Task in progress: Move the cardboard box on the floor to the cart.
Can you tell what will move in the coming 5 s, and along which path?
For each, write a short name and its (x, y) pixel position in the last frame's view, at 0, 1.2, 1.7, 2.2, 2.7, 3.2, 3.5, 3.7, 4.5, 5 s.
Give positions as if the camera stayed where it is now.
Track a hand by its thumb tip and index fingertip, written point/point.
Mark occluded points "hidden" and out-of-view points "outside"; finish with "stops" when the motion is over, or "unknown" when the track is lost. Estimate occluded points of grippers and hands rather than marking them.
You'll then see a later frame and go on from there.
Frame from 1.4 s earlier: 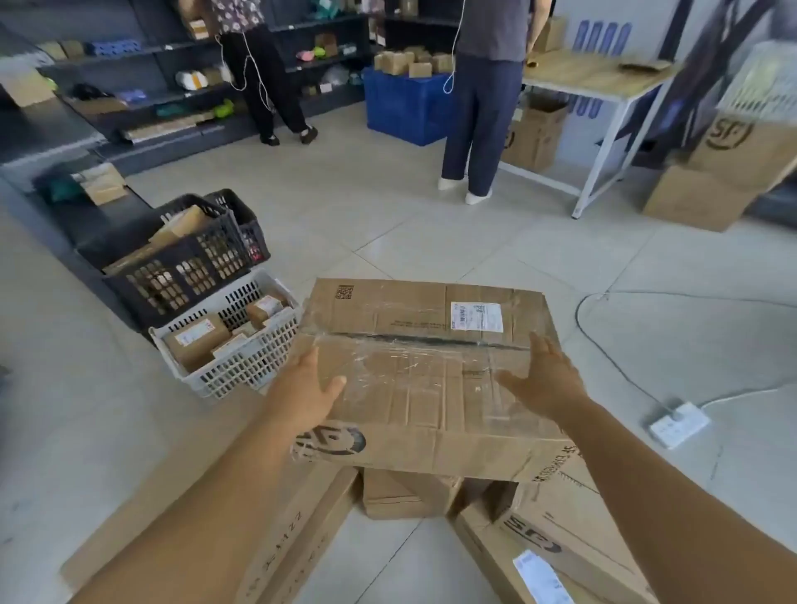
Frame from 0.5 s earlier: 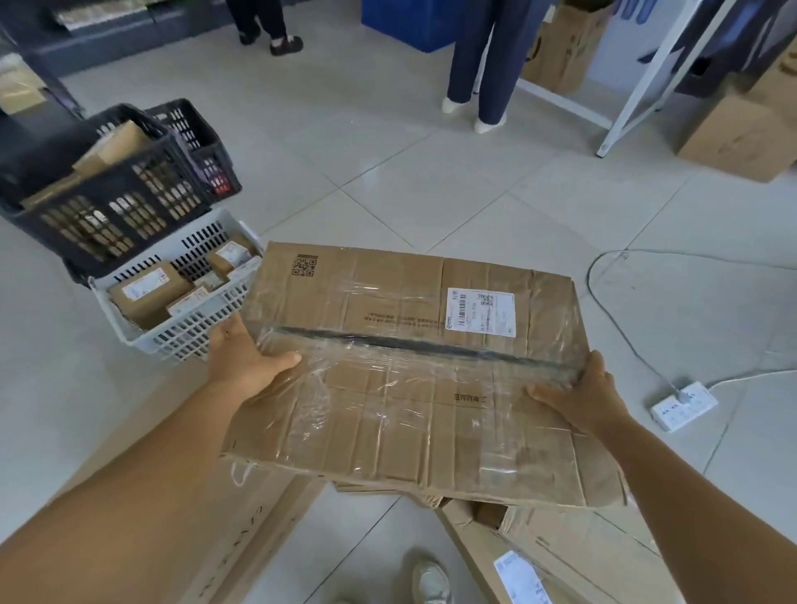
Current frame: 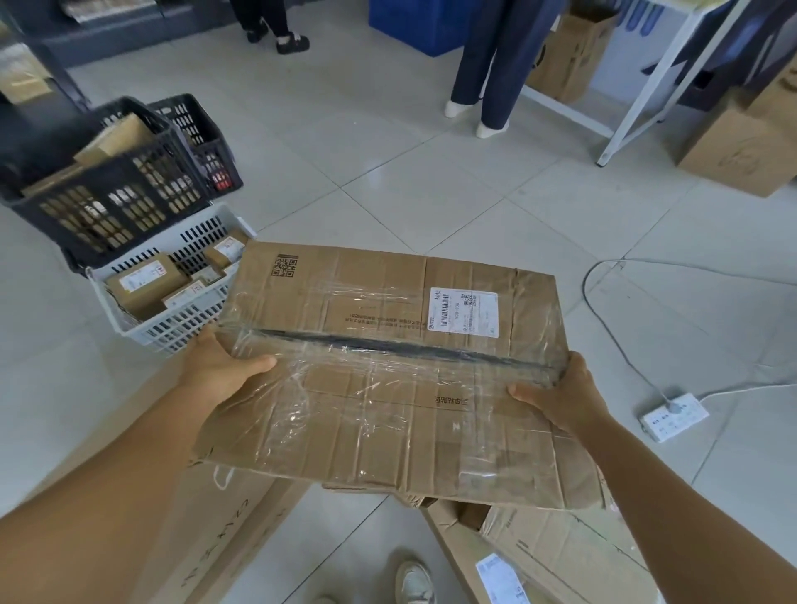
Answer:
worn taped cardboard box: (398, 367) outside hidden hidden hidden hidden hidden hidden hidden outside
right hand: (507, 389)/(553, 362) (18, 584)/(106, 418) unknown

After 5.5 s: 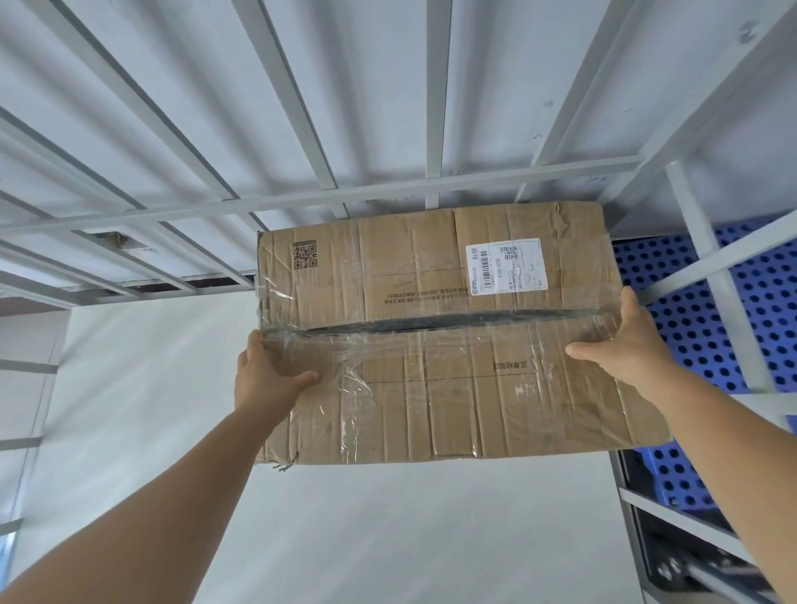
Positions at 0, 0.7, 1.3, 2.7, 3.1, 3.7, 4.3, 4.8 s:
worn taped cardboard box: (446, 334) (477, 331) stops
left hand: (316, 374)/(256, 328) (329, 381)/(277, 319) unknown
right hand: (566, 348)/(627, 286) (562, 364)/(609, 292) unknown

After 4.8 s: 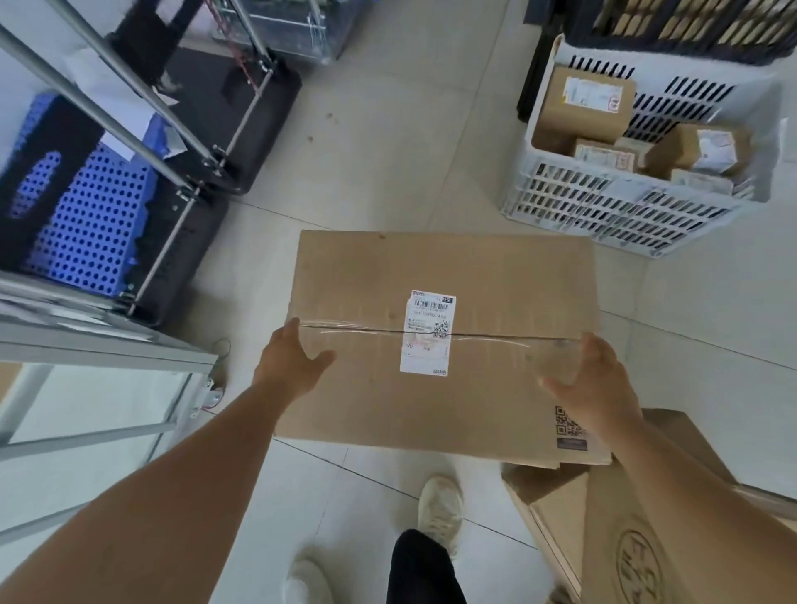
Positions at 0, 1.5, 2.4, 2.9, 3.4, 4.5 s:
smooth cardboard box with white label: (442, 342) (379, 345) hidden hidden hidden hidden
left hand: (333, 349)/(291, 314) (167, 363)/(99, 303) unknown
right hand: (538, 376)/(586, 335) (544, 397)/(656, 315) unknown

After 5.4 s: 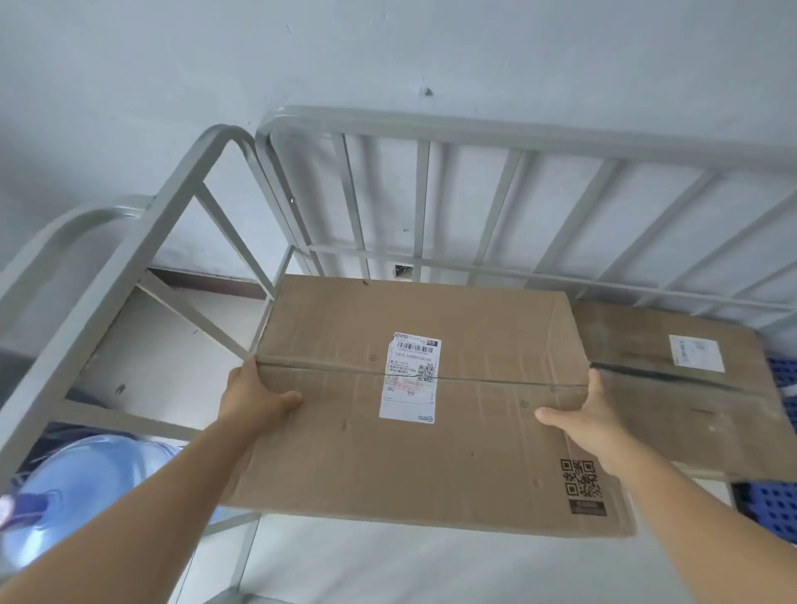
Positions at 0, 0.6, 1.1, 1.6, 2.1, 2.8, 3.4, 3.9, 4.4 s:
smooth cardboard box with white label: (423, 399) (416, 370) (412, 363) (403, 371) (406, 360) stops
left hand: (300, 395)/(258, 358) (327, 370)/(295, 338) (332, 366)/(305, 334) (374, 430)/(377, 380) (361, 422)/(387, 376) (397, 399)/(385, 360) (457, 461)/(439, 394) outside unknown
right hand: (534, 414)/(594, 369) (495, 392)/(541, 358) (482, 385)/(522, 357) (444, 440)/(451, 389) (440, 440)/(436, 389) (443, 411)/(458, 370) (533, 492)/(565, 422) outside unknown

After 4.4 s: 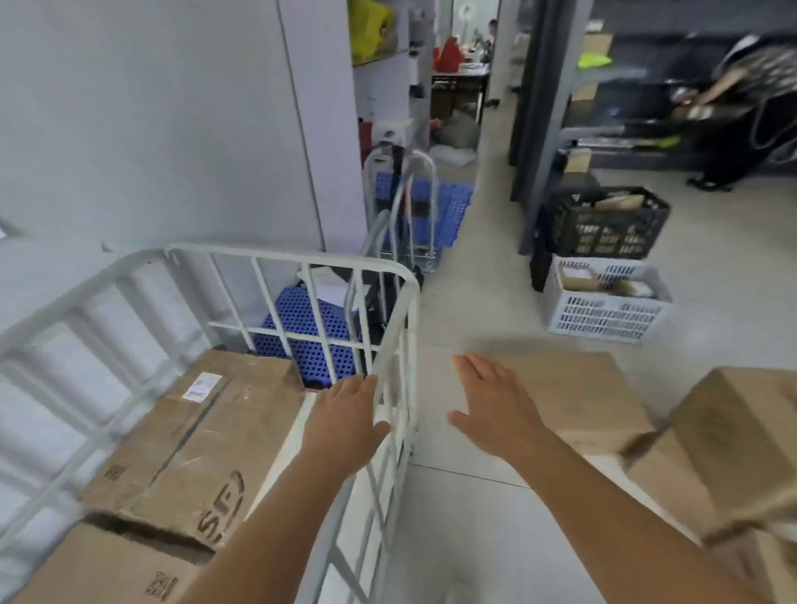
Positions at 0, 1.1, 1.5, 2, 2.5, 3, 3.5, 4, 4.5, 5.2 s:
plain cardboard box with small stamp: (573, 399) (573, 399) (573, 399) (573, 399) (573, 399) (568, 393) (566, 380) (573, 311) (586, 250) (589, 181)
left hand: (392, 409)/(378, 362) (606, 408)/(591, 376) (572, 356)/(559, 336) (553, 340)/(538, 325) (539, 368)/(518, 356) (520, 394)/(498, 388) (518, 379)/(500, 372) (519, 313)/(500, 303) (525, 254)/(492, 242) (523, 186)/(475, 177)
right hand: (448, 401)/(455, 347) (723, 440)/(737, 406) (685, 369)/(698, 350) (658, 350)/(668, 335) (628, 371)/(640, 362) (607, 395)/(626, 380) (609, 381)/(628, 371) (621, 311)/(641, 300) (637, 245)/(657, 230) (619, 162)/(623, 144)

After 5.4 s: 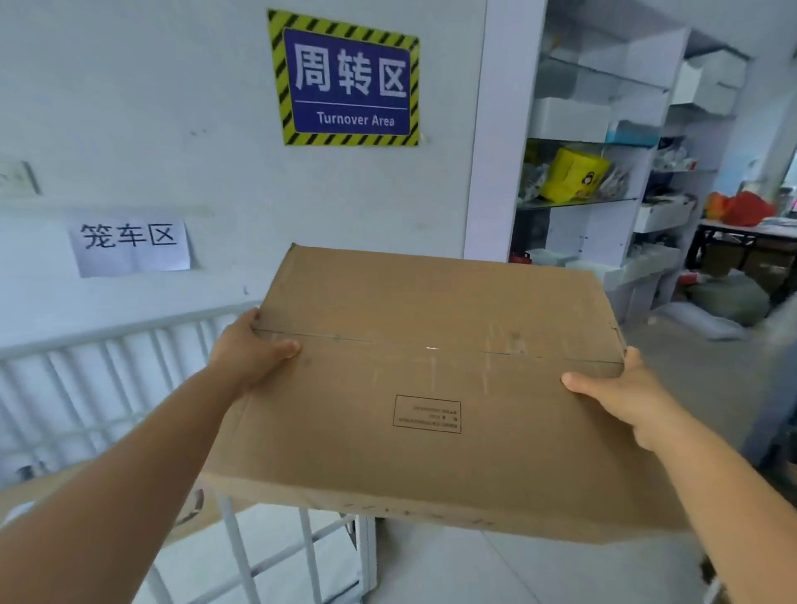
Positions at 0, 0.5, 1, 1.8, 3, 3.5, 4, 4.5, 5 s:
plain cardboard box with small stamp: (436, 380) (225, 336) (121, 338) (176, 443) (245, 552) (253, 560) (259, 557) stops
left hand: (298, 342)/(265, 313) (29, 313)/outside outside (57, 436)/(13, 440) (147, 548)/(121, 552) (163, 563)/(137, 567) (168, 551)/(149, 535) (185, 456)/(176, 436) (218, 407)/(220, 379)
right hand: (558, 378)/(612, 359) (335, 314)/(394, 290) (238, 301)/(291, 270) (245, 385)/(276, 359) (287, 487)/(315, 464) (294, 498)/(322, 472) (286, 504)/(301, 473) (249, 444)/(259, 413) (244, 406)/(267, 372)

